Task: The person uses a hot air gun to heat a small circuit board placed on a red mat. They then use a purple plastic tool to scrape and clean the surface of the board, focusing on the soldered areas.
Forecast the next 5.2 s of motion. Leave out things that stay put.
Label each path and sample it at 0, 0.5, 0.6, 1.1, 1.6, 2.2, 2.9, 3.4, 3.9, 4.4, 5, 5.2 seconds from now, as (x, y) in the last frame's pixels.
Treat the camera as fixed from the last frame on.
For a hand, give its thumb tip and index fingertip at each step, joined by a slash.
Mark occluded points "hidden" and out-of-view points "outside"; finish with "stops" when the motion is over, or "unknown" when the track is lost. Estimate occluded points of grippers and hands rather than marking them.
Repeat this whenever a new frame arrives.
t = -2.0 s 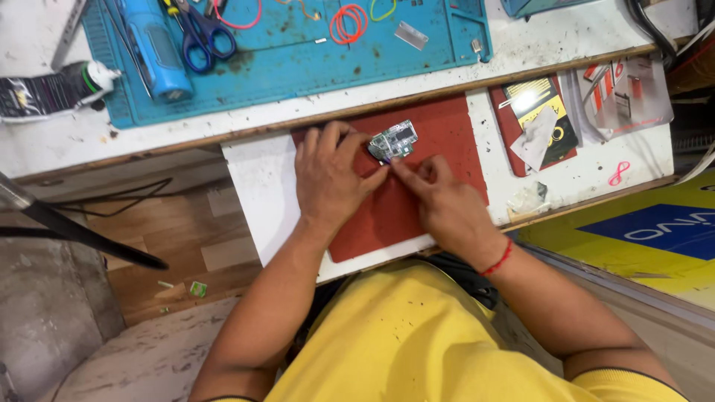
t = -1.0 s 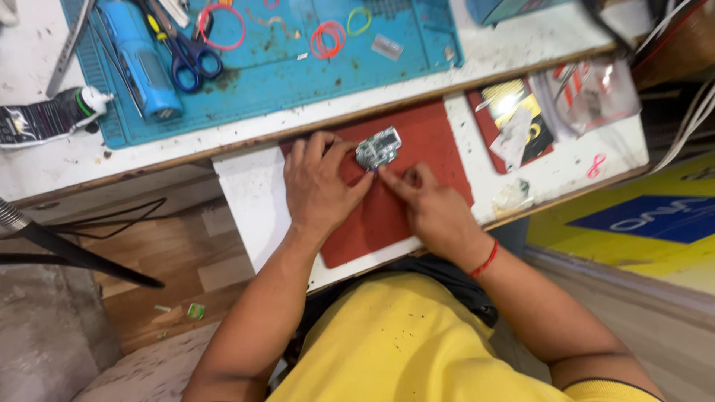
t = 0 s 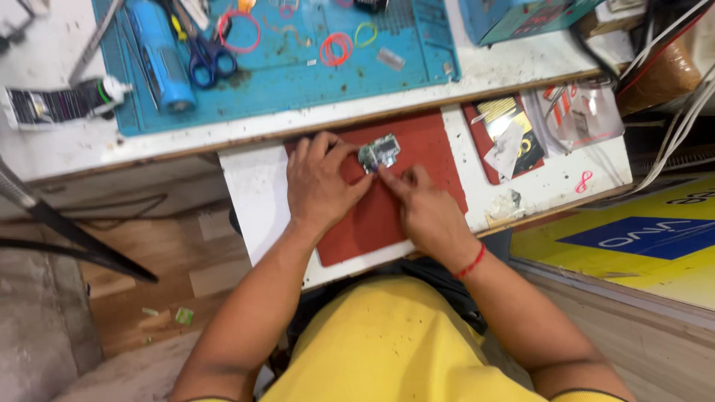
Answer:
small purple cleaning brush: (373, 164) (375, 165) (384, 160) (382, 152) (384, 150) (368, 165) (384, 149) (389, 149) (387, 152) (380, 151) (364, 172) (363, 165)
left hand: (370, 180)/(355, 152) (369, 181)/(354, 155) (370, 180)/(355, 155) (370, 184)/(353, 153) (368, 181)/(354, 155) (365, 178)/(351, 152) (365, 182)/(351, 155) (367, 184)/(354, 158) (366, 182)/(352, 151) (360, 178)/(346, 150) (360, 179)/(343, 141) (360, 177)/(345, 149)

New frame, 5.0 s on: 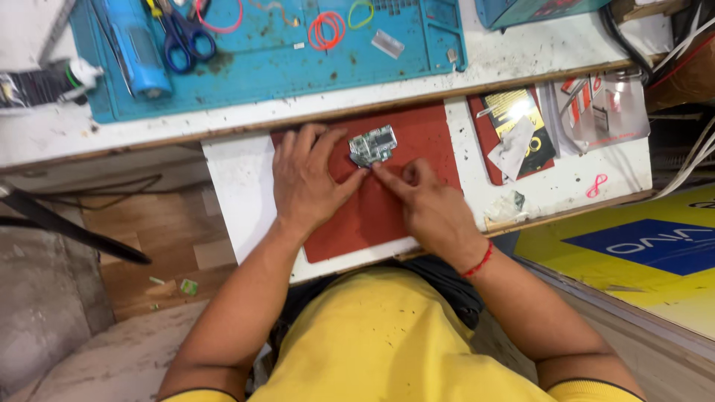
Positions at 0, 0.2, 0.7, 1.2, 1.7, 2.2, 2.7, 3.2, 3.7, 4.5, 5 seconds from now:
small purple cleaning brush: (366, 163) (366, 156) (377, 149) (377, 157) (369, 157) (378, 151) (364, 170) (372, 156) (375, 155) (385, 125) (377, 151)
left hand: (361, 171)/(344, 130) (362, 170)/(346, 138) (363, 167)/(348, 139) (362, 169)/(347, 139) (360, 172)/(347, 142) (360, 171)/(345, 140) (359, 179)/(346, 145) (361, 168)/(348, 136) (362, 170)/(347, 140) stops

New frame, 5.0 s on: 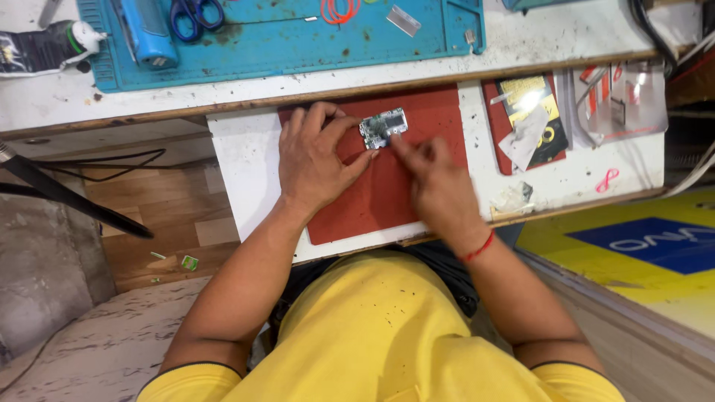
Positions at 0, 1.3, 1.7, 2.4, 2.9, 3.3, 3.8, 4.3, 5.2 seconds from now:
small purple cleaning brush: (384, 133) (391, 134) (396, 131) (383, 127) (401, 122) (376, 143) (385, 124) (397, 98) (371, 134)
right hand: (416, 174)/(389, 141) (420, 171)/(397, 137) (432, 171)/(411, 133) (420, 170)/(393, 128) (426, 163)/(405, 126) (417, 175)/(387, 140) (417, 174)/(390, 138) (426, 153)/(407, 112) (409, 165)/(384, 135)

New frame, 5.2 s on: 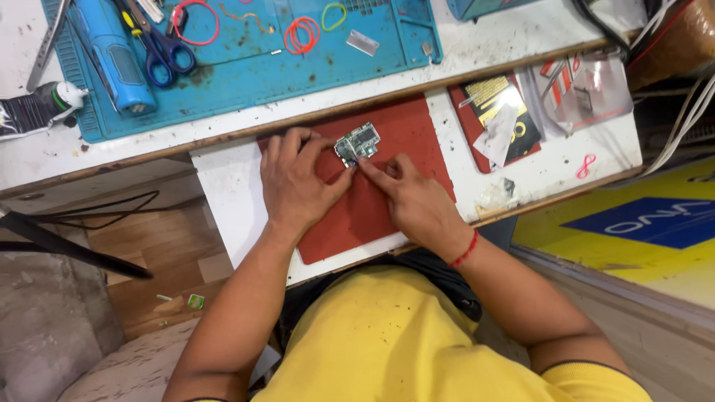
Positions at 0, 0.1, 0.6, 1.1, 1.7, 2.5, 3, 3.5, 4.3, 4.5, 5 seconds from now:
small purple cleaning brush: (353, 154) (368, 139) (373, 138) (371, 140) (367, 145) (372, 144) (365, 138) (371, 133) (368, 139) (376, 150) (364, 140)
right hand: (393, 179)/(365, 153) (399, 174)/(375, 147) (405, 178)/(381, 147) (403, 177)/(378, 150) (405, 183)/(374, 153) (402, 181)/(376, 155) (402, 180)/(372, 151) (401, 174)/(375, 145) (400, 179)/(374, 150) (409, 186)/(385, 150) (402, 177)/(378, 144)

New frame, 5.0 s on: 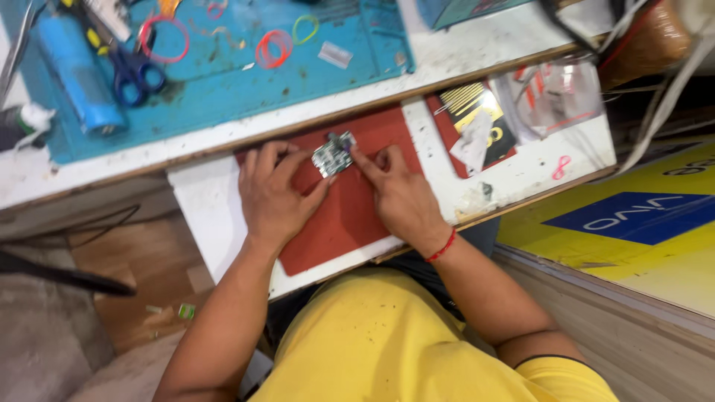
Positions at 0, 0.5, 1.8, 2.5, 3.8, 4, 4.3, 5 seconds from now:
small purple cleaning brush: (342, 145) (338, 161) (350, 145) (357, 144) (350, 134) (350, 151) (348, 141) (345, 146)
right hand: (381, 181)/(356, 149) (377, 198)/(346, 162) (387, 183)/(354, 155) (387, 177)/(360, 151) (380, 179)/(354, 149) (377, 180)/(357, 152) (382, 182)/(351, 152) (384, 175)/(357, 149)

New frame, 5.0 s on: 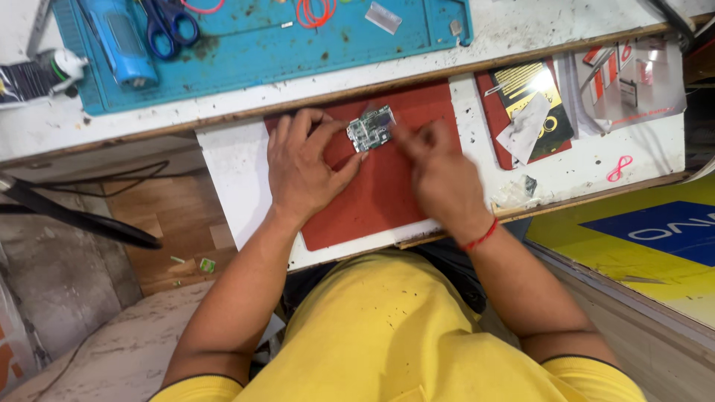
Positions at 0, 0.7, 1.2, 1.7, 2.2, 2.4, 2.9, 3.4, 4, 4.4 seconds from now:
small purple cleaning brush: (382, 122) (367, 143) (368, 140) (385, 137) (386, 136) (379, 127) (396, 115) (393, 122) (371, 129) (388, 110)
right hand: (420, 157)/(395, 126) (410, 176)/(376, 146) (418, 165)/(385, 133) (422, 178)/(396, 136) (420, 173)/(396, 136) (412, 166)/(387, 131) (431, 161)/(409, 125) (425, 160)/(401, 127) (414, 162)/(386, 129) (418, 158)/(391, 124)

